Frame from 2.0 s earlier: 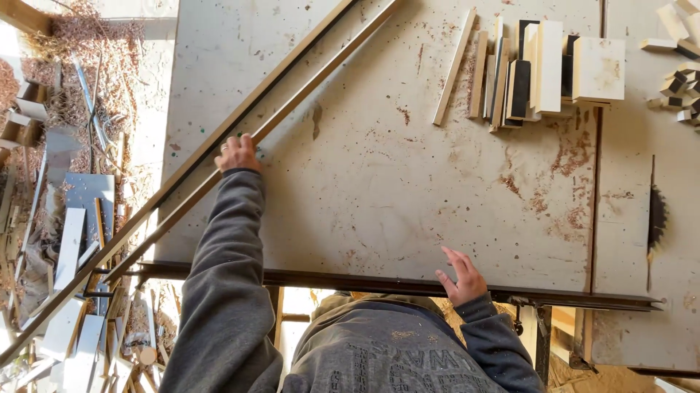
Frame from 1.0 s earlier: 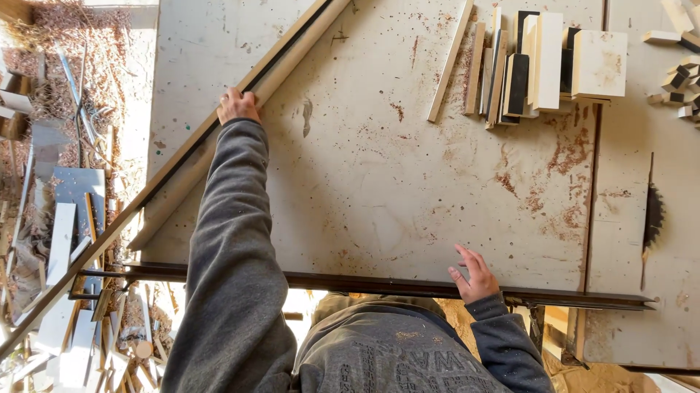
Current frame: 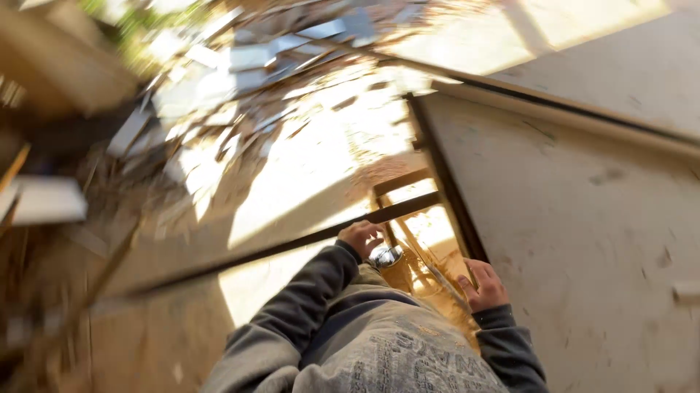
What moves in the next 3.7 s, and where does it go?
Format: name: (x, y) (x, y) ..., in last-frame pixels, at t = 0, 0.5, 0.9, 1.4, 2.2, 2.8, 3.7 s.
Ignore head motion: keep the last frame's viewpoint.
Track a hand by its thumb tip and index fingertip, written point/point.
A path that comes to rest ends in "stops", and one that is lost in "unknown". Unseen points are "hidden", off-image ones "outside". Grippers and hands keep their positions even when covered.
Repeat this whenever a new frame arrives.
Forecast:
left hand: (383, 241)/(382, 235) (306, 335)/(301, 324) outside outside outside outside outside
right hand: (459, 278)/(464, 261) (361, 318)/(355, 302) (245, 333)/(237, 324) outside (68, 360)/(68, 356) (29, 357)/(29, 348) outside

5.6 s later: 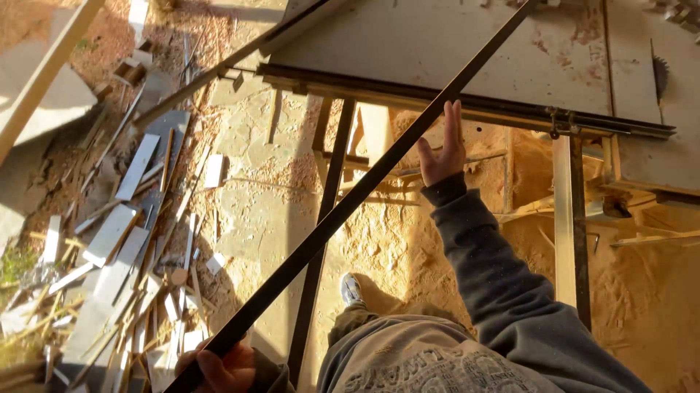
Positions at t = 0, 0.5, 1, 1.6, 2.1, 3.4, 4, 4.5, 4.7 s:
long black strip: (361, 191) (435, 55) (368, 16) outside outside (323, 6) stops
left hand: (224, 325)/(194, 356) (241, 179)/(236, 176) (275, 57)/(268, 58) (315, 3)/(318, 8) outside/(356, 1) (379, 225)/(383, 206) outside outside outside
right hand: (420, 135)/(452, 102) (477, 84)/(498, 55) (490, 48)/(496, 26) (474, 118)/(475, 108) (459, 115)/(459, 107) (421, 219)/(392, 208) outside outside outside

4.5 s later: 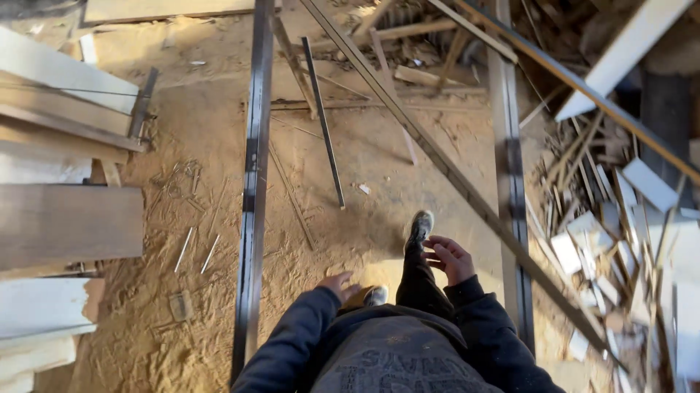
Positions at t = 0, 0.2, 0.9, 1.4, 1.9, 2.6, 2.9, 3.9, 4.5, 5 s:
thin wooden strip with black edge: (448, 13) (448, 13) outside outside outside hidden outside outside outside outside
left hand: (360, 287)/(351, 270) (371, 263)/(361, 251) (400, 179)/(391, 171) (411, 147)/(411, 147) (514, 229)/(530, 228) outside outside outside outside outside
right hand: (441, 245)/(433, 238) (459, 160)/(458, 154) (473, 55)/(477, 52) (493, 196)/(503, 205) (440, 369)/(444, 376) outside outside outside outside outside

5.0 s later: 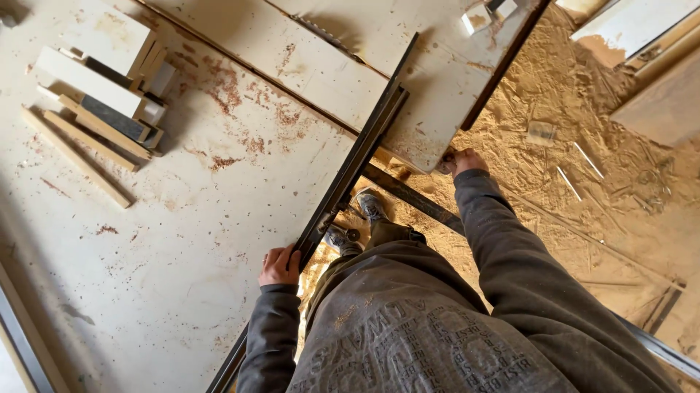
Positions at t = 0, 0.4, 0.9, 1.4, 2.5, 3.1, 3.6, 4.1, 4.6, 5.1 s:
thin wooden strip with black edge: (301, 246) (309, 237) (305, 237) (305, 239) (294, 240) (280, 266) (284, 275) (287, 255) (291, 248) (294, 245)
left hand: (297, 251)/(293, 245) (295, 249)/(292, 246) (291, 248)/(288, 246) (286, 248)/(284, 247) (276, 252)/(276, 249) (280, 267)/(276, 265) (274, 273)/(275, 273) (297, 274)/(272, 267) (299, 274)/(276, 262) (301, 264)/(276, 258)
right hand: (448, 164)/(458, 156) (450, 169)/(458, 167) (341, 171)/(339, 167) (333, 175)/(332, 169) (324, 180)/(324, 179) (337, 166)/(338, 162) (335, 163)/(338, 163) (325, 176)/(336, 172) (326, 170)/(336, 169) (328, 165)/(341, 168)

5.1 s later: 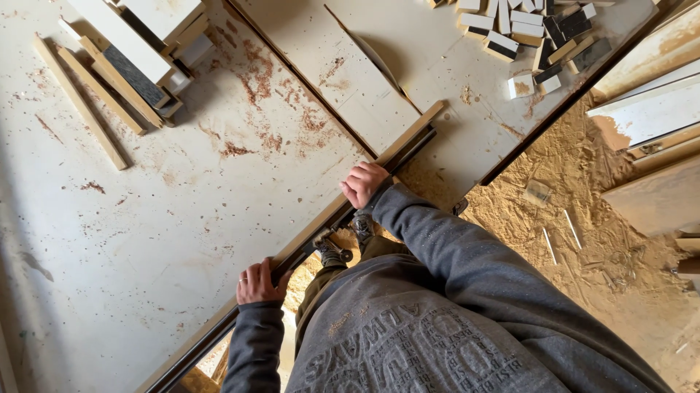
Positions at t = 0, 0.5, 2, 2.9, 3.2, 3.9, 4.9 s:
thin wooden strip with black edge: (287, 251) (286, 252) (276, 262) (275, 261) (289, 246) (287, 249) (277, 256)
small wooden block: hidden hidden (423, 88) (423, 88) (423, 88) (423, 88) (443, 98)
left hand: (288, 271)/(265, 259) (291, 268)/(265, 262) (290, 275)/(263, 268) (276, 257)/(266, 261) (285, 250)/(274, 256) (299, 266)/(274, 255) (295, 258)/(277, 253)
right hand: (343, 181)/(354, 187) (343, 180)/(348, 183) (345, 181)/(353, 185) (344, 182)/(352, 182) (347, 177)/(354, 178) (349, 175)/(357, 178) (348, 169)/(354, 171)

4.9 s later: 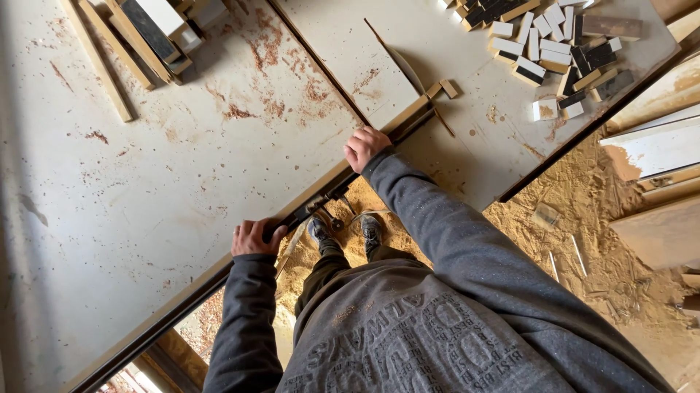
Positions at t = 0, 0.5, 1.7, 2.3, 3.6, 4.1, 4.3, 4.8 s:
thin wooden strip with black edge: (268, 224) (269, 222) (287, 211) (261, 233) (288, 205) (288, 208) (284, 210) (276, 216)
left hand: (285, 229)/(269, 223) (279, 222)/(265, 227) (298, 228)/(275, 214) (297, 226)/(278, 215) (302, 201)/(288, 210) (299, 230)/(281, 209) stops

